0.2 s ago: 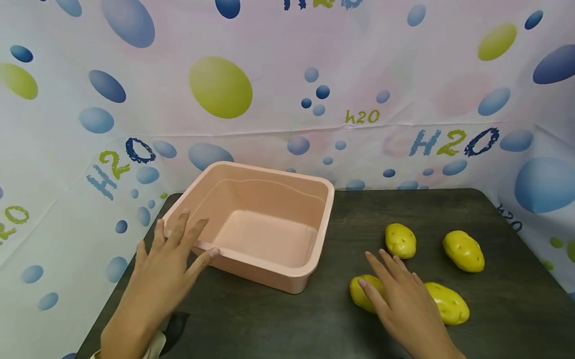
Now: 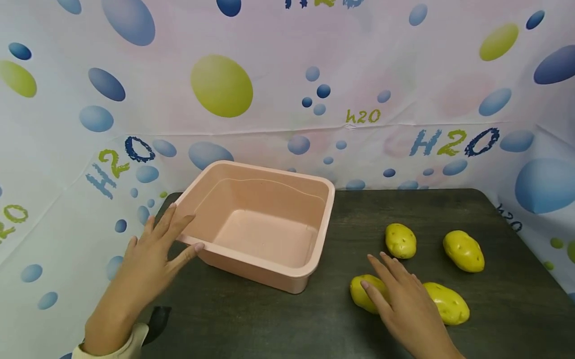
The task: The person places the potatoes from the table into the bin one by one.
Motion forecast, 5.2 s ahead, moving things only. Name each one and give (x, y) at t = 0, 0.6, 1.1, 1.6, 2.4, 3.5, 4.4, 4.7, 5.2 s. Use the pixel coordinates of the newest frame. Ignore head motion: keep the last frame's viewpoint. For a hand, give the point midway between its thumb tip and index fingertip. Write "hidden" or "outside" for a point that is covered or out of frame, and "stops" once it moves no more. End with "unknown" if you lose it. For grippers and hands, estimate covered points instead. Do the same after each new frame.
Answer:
yellow potato: (367, 293) (367, 293) (367, 293) (367, 293) (371, 291) (378, 284) (380, 270) (377, 263) (362, 249)
left hand: (198, 229) (181, 223) (181, 227) stops
right hand: (362, 270) (363, 272) (361, 281) (359, 285) (359, 288) (364, 280) (370, 268) (366, 262) (351, 250)

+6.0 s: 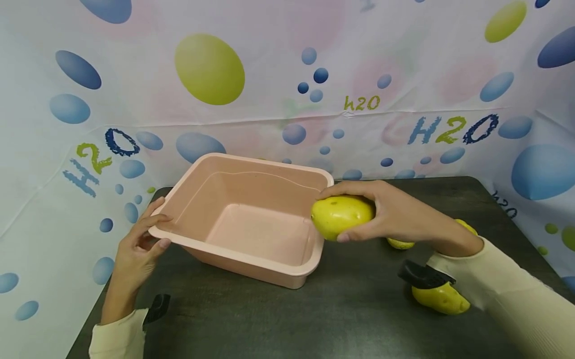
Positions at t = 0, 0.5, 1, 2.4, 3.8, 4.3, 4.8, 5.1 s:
yellow potato: (342, 217) (317, 202) (279, 199) (219, 185) (296, 253) stops
right hand: (327, 216) (304, 203) (263, 202) (202, 184) (217, 183) (241, 179) (282, 184) (311, 186)

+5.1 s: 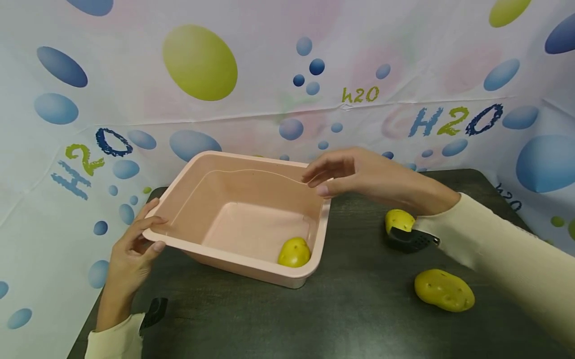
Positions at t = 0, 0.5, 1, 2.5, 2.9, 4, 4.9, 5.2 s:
right hand: (309, 183) (350, 192) (392, 211) (441, 259) (441, 264) (431, 280) (423, 287) (422, 285)

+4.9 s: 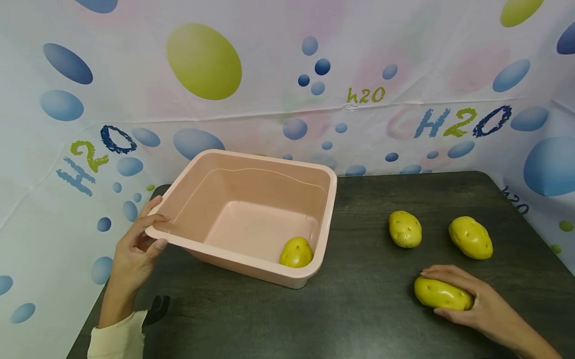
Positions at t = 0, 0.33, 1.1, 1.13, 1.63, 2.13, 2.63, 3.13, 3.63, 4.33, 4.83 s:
yellow potato: (443, 294) (441, 291) (436, 283) (436, 282) (429, 275) (420, 258) (403, 245) (387, 229) (354, 214) (295, 199) (262, 198)
right hand: (427, 290) (425, 288) (422, 277) (422, 277) (415, 268) (406, 251) (388, 240) (372, 224) (336, 210) (277, 197) (240, 195)

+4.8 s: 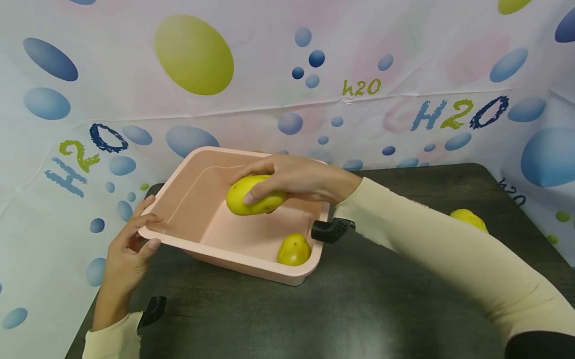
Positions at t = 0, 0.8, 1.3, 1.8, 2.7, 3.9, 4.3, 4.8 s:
yellow potato: (256, 195) (229, 191) (218, 197) (214, 197) (231, 242) stops
right hand: (235, 193) (208, 188) (199, 196) (195, 197) (200, 196) (244, 176) (282, 174) (351, 179)

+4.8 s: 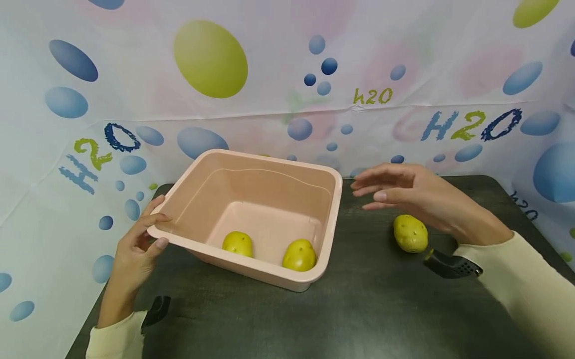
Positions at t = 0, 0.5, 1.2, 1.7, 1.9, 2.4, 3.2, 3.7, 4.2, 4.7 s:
yellow potato: (411, 233) (411, 233) (411, 233) (411, 233) (411, 233) (411, 233) (409, 228) (407, 226) (410, 223) (406, 216)
right hand: (361, 186) (410, 199) (428, 220) (421, 220) (417, 221) (407, 223) (396, 226) (395, 227) (397, 221) (392, 215)

